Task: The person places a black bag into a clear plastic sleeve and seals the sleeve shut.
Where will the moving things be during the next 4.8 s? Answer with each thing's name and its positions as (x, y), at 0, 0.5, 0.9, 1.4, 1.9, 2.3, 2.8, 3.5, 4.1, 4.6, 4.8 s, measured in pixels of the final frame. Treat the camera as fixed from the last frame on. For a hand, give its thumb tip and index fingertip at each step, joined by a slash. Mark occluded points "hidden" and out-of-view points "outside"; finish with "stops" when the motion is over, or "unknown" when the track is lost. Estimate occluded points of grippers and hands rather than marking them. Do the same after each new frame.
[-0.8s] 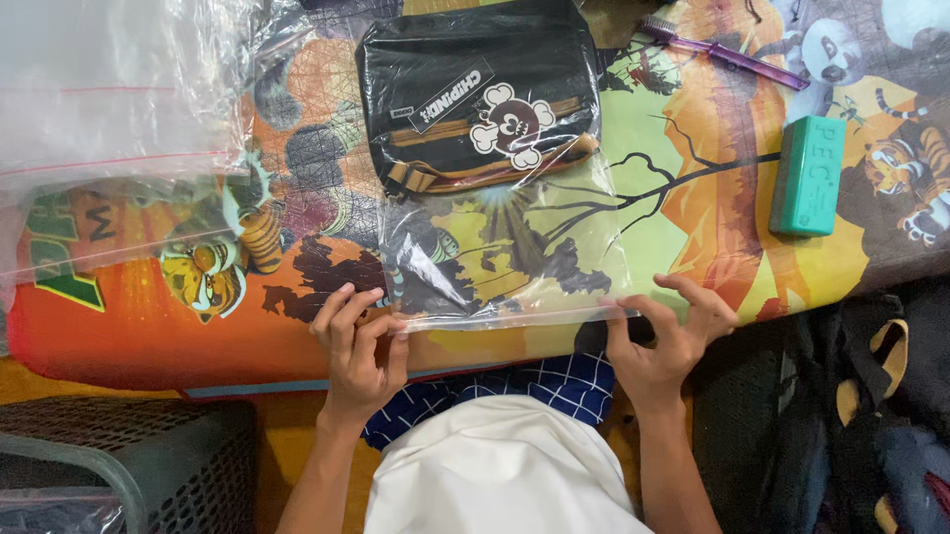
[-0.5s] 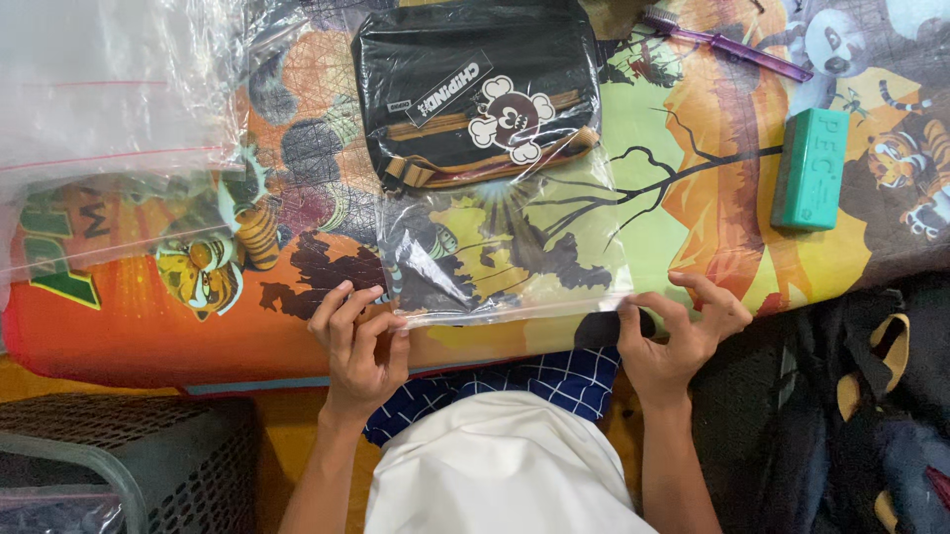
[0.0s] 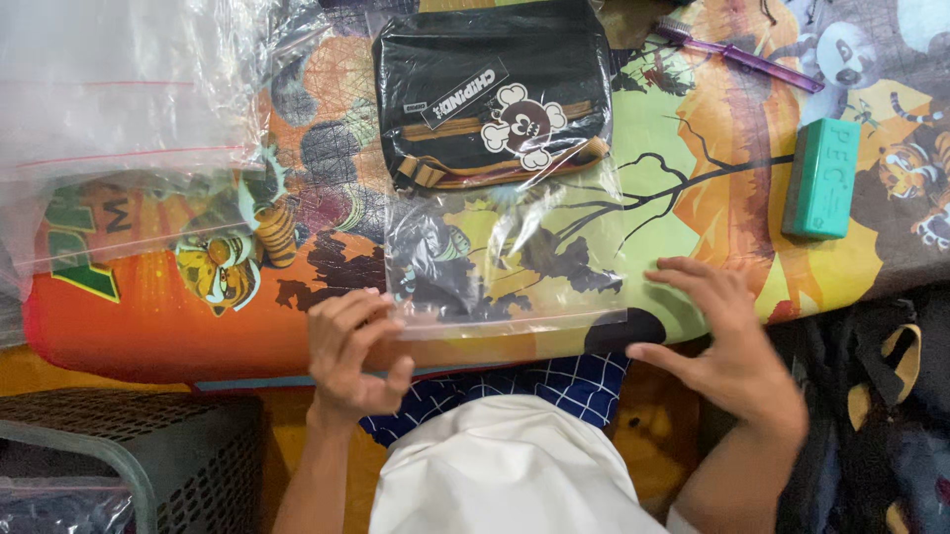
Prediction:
black bag in clear plastic sleeve: (499, 145) (497, 145) (528, 171) (542, 231) (502, 191) (507, 194) (499, 200) (510, 194) (508, 204) (506, 213) (500, 220)
left hand: (408, 360)/(398, 326) (409, 194)/(375, 166) (408, 182)/(390, 185) (420, 202)/(376, 195) (449, 189)/(381, 151) (532, 168)/(487, 70) (547, 216)/(525, 129) (550, 215)/(527, 148) (551, 217)/(538, 134) (545, 296)/(534, 221) (500, 276)/(502, 241)
right hand: (633, 353)/(647, 278) (593, 175)/(610, 167) (649, 169)/(654, 163) (690, 173)/(688, 182) (594, 197)/(638, 163) (529, 157)/(574, 57) (527, 163)/(544, 88) (525, 172)/(528, 109) (536, 154)/(563, 78) (542, 292)/(556, 206) (580, 282)/(588, 211)

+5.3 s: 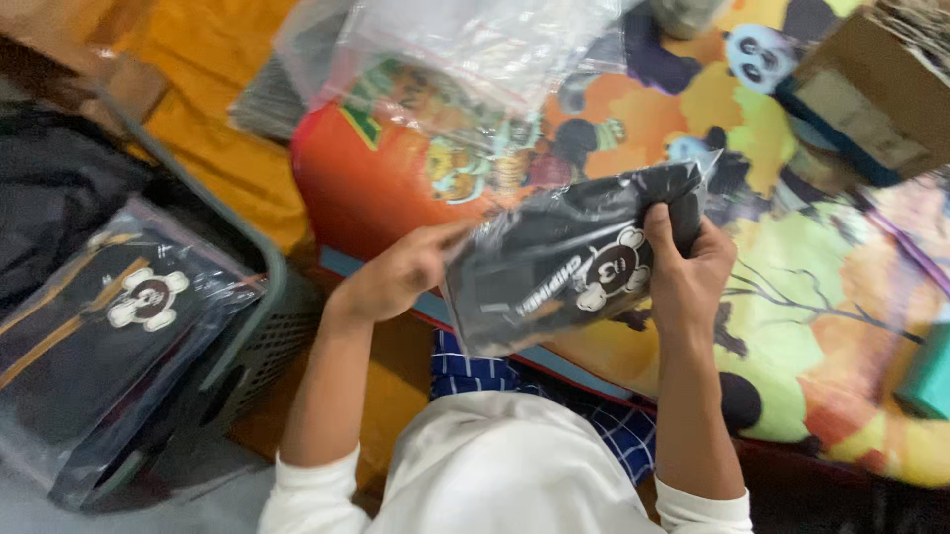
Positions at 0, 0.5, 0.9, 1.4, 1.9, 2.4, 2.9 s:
black bag in clear plastic sleeve: (572, 260) (358, 308) (161, 324) (152, 336) (73, 346) (0, 366) (14, 362)
left hand: (452, 253)/(509, 236) (286, 336)/(292, 353) (60, 408)/(58, 402) (74, 466)/(161, 364) (130, 377)/(126, 364) outside outside
right hand: (656, 208)/(655, 238) (430, 273)/(430, 251) (256, 278)/(235, 232) (96, 246)/(88, 243) (156, 268)/(172, 220) (60, 284)/(71, 267) (103, 305)/(77, 247)

